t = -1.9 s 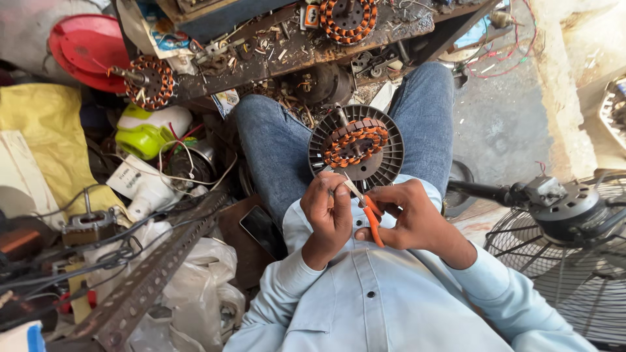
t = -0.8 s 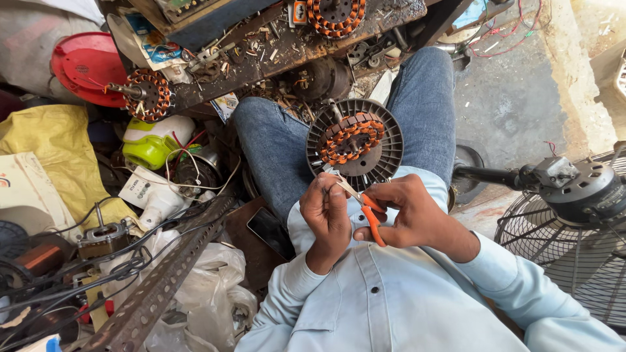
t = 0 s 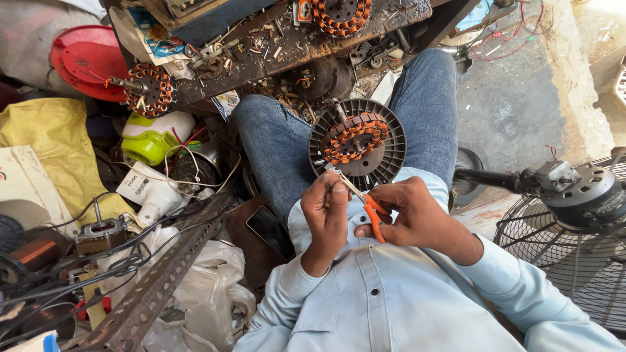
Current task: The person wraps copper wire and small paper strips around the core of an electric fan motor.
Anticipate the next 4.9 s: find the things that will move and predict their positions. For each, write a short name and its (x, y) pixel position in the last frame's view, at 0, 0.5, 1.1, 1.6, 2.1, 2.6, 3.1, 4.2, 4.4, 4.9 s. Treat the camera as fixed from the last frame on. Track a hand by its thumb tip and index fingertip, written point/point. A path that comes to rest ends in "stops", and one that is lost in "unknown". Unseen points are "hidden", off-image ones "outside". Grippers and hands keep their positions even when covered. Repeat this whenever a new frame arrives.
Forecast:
orange-handled scissors: (368, 206) (365, 196) (379, 180) (368, 176) (370, 178) (395, 160) (399, 178) (371, 208) (370, 206) (373, 202)
small white paper strip: (337, 176) (342, 179) (317, 153) hidden hidden hidden hidden hidden hidden hidden
small white paper strip: hidden hidden hidden hidden hidden (363, 181) (363, 187) (341, 181) stops
left hand: (341, 183)/(345, 194) (345, 187)/(350, 199) (317, 157)/(315, 155) (328, 161)/(320, 162) (325, 176)/(320, 176) (359, 192)/(353, 181) (360, 187)/(360, 185) (340, 182)/(343, 192) (340, 183)/(343, 193) (345, 182)/(343, 196)
right hand: (358, 233)/(379, 218) (359, 220)/(372, 209) (381, 183)/(374, 168) (370, 180)/(367, 163) (369, 182)/(365, 168) (372, 176)/(379, 162) (367, 193)/(377, 175) (361, 235)/(385, 217) (363, 226)/(381, 213) (364, 223)/(385, 208)

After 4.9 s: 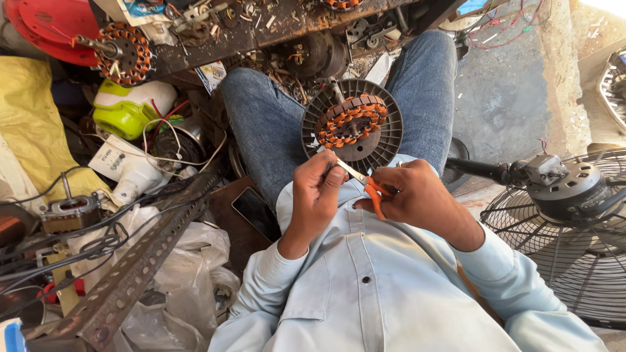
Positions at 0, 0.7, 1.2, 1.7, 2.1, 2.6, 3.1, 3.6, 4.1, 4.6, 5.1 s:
orange-handled scissors: (369, 187) (394, 163) (380, 172) (408, 162) (402, 167) (369, 191) (371, 194) (377, 193) (412, 134) (401, 131) (403, 135)
small white paper strip: (338, 161) (321, 151) (316, 136) hidden hidden hidden hidden hidden hidden hidden hidden
small white paper strip: hidden hidden hidden (363, 165) (364, 185) (345, 167) (345, 164) (349, 170) (312, 148) hidden hidden
left hand: (342, 164)/(339, 179) (315, 149)/(318, 150) (319, 140)/(314, 137) (316, 156)/(320, 155) (364, 192)/(359, 190) (344, 168)/(346, 173) (349, 172)/(349, 178) (354, 178)/(354, 186) (309, 150)/(307, 150) (302, 157)/(302, 156) (373, 167)/(371, 165)
right hand: (358, 207)/(381, 193) (377, 170)/(385, 151) (367, 172)/(367, 159) (373, 168)/(378, 161) (371, 187)/(376, 181) (359, 222)/(383, 205) (366, 219)/(386, 203) (374, 210)/(389, 198) (392, 149)/(417, 138) (373, 139)/(385, 117) (370, 131)/(373, 110)

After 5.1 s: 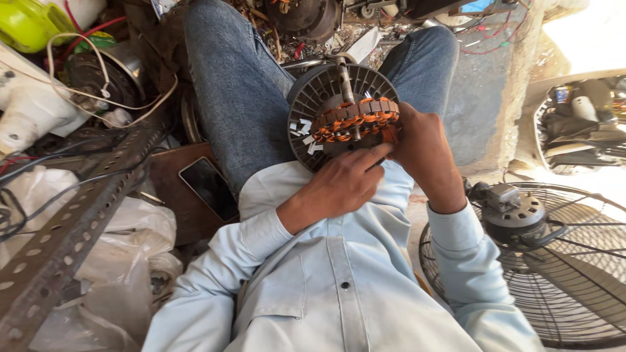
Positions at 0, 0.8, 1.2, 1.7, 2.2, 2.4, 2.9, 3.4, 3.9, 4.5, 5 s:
copper-wound motor core with shaft: (355, 120) (355, 120) (355, 120) (363, 125) (362, 124) (362, 123) (361, 121) (356, 120) (356, 117) (356, 113) (355, 106)
small white paper strip: hidden hidden (376, 137) (365, 115) (359, 112) (359, 111) (358, 110) (358, 112) (362, 116) (359, 114) (359, 102)
left hand: (376, 182)/(373, 178) (350, 180)/(348, 174) (358, 153)/(353, 141) (347, 128)/(350, 112) (356, 129)/(355, 112) (355, 129)/(352, 112) (350, 130)/(354, 117) (351, 115)/(340, 62) (352, 116)/(331, 84) (360, 116)/(328, 110) (358, 109)/(331, 105)
right hand: (377, 137)/(388, 114) (361, 183)/(364, 163) (378, 137)/(384, 137) (374, 117)/(372, 111) (364, 116)/(365, 108) (365, 114)/(365, 105) (366, 114)/(361, 107) (367, 115)/(357, 106) (367, 119)/(376, 103) (368, 118)/(384, 120) (367, 113)/(383, 117)

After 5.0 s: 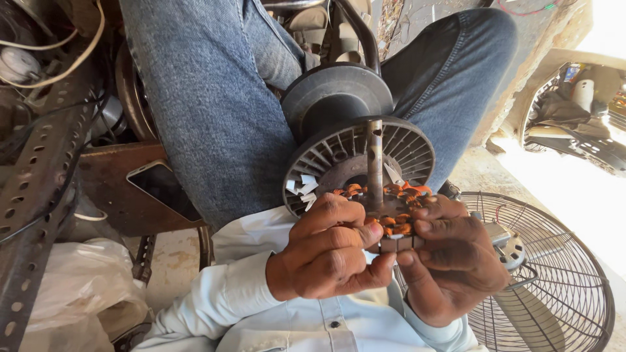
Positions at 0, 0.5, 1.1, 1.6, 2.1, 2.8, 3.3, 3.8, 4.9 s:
copper-wound motor core with shaft: (383, 213) (386, 232) (384, 244) (384, 244) (384, 244) (381, 238) (380, 231) (382, 232) (374, 228)
small white paper strip: (395, 238) (421, 232) hidden hidden hidden hidden hidden hidden hidden
small white paper strip: hidden hidden hidden hidden (336, 275) (396, 278) (393, 273) (390, 265) (385, 266)
left hand: (394, 255)/(359, 255) (335, 268)/(325, 263) (318, 249)/(311, 242) (314, 247)/(312, 241) (328, 284)/(326, 276) (365, 263)/(372, 273) (376, 269)/(381, 269) (375, 271)/(383, 262) (383, 278)/(345, 269)
right hand: (402, 253)/(420, 259) (438, 254)/(447, 249) (474, 333)/(488, 336) (354, 280)/(358, 272) (333, 295)/(341, 295) (408, 269)/(410, 282) (402, 268)/(404, 278) (403, 264)/(400, 274) (395, 267)/(409, 264)

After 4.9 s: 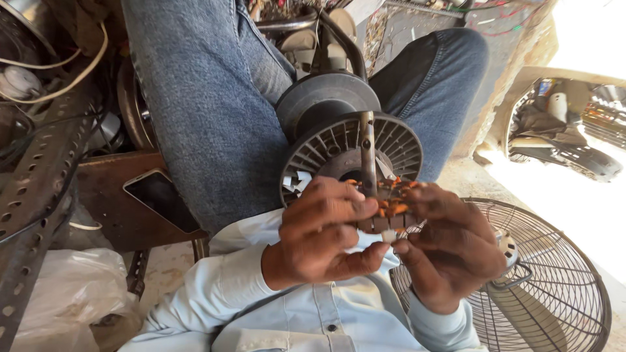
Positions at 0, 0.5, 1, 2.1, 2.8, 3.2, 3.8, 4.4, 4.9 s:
copper-wound motor core with shaft: (377, 205) (381, 202) (380, 198) (370, 189) (370, 189) (373, 196) (378, 200) (379, 200) (383, 201)
small white paper strip: (389, 236) (392, 224) (414, 213) hidden hidden hidden hidden hidden hidden
small white paper strip: hidden hidden hidden (345, 254) (388, 266) (395, 228) (391, 228) (394, 229) (397, 228)
left hand: (388, 245)/(352, 238) (392, 239)/(357, 240) (416, 234)/(398, 232) (344, 261)/(339, 256) (385, 275)/(375, 264) (372, 230)/(378, 227) (375, 238)/(385, 230) (376, 236)/(390, 229) (382, 243)/(387, 227)
right hand: (398, 238)/(413, 235) (399, 239)/(417, 240) (423, 228)/(431, 228) (346, 250)/(347, 245) (399, 266)/(402, 261) (400, 226)/(404, 235) (397, 227)/(401, 234) (400, 227)/(407, 232) (403, 227)/(407, 230)

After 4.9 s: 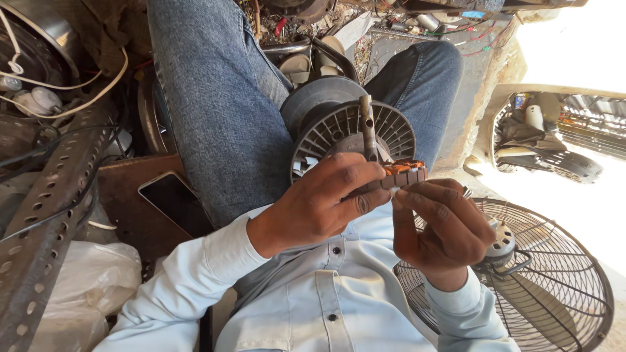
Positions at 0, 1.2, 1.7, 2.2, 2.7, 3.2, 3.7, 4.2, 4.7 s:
copper-wound motor core with shaft: (380, 178) (367, 178) (367, 179) (370, 181) (384, 179) (384, 179) (384, 179) (379, 173) (379, 175)
small white paper strip: (395, 192) (380, 196) (378, 187) (379, 186) hidden hidden hidden hidden hidden
small white paper strip: hidden hidden hidden hidden hidden hidden (374, 246) (407, 198) (404, 198)
left hand: (382, 207)/(385, 191) (381, 205)/(349, 147) (374, 198)/(357, 151) (381, 198)/(362, 153) (366, 197)/(366, 180) (341, 235)/(332, 232) (373, 239)/(365, 240) (382, 198)/(390, 191) (383, 200)/(395, 193)
right hand: (401, 192)/(404, 190) (387, 205)/(404, 201) (389, 212)/(405, 209) (399, 207)/(414, 197) (368, 218)/(372, 209) (347, 226)/(348, 222) (370, 248)/(391, 246) (408, 196)/(418, 202) (409, 198)/(418, 198)

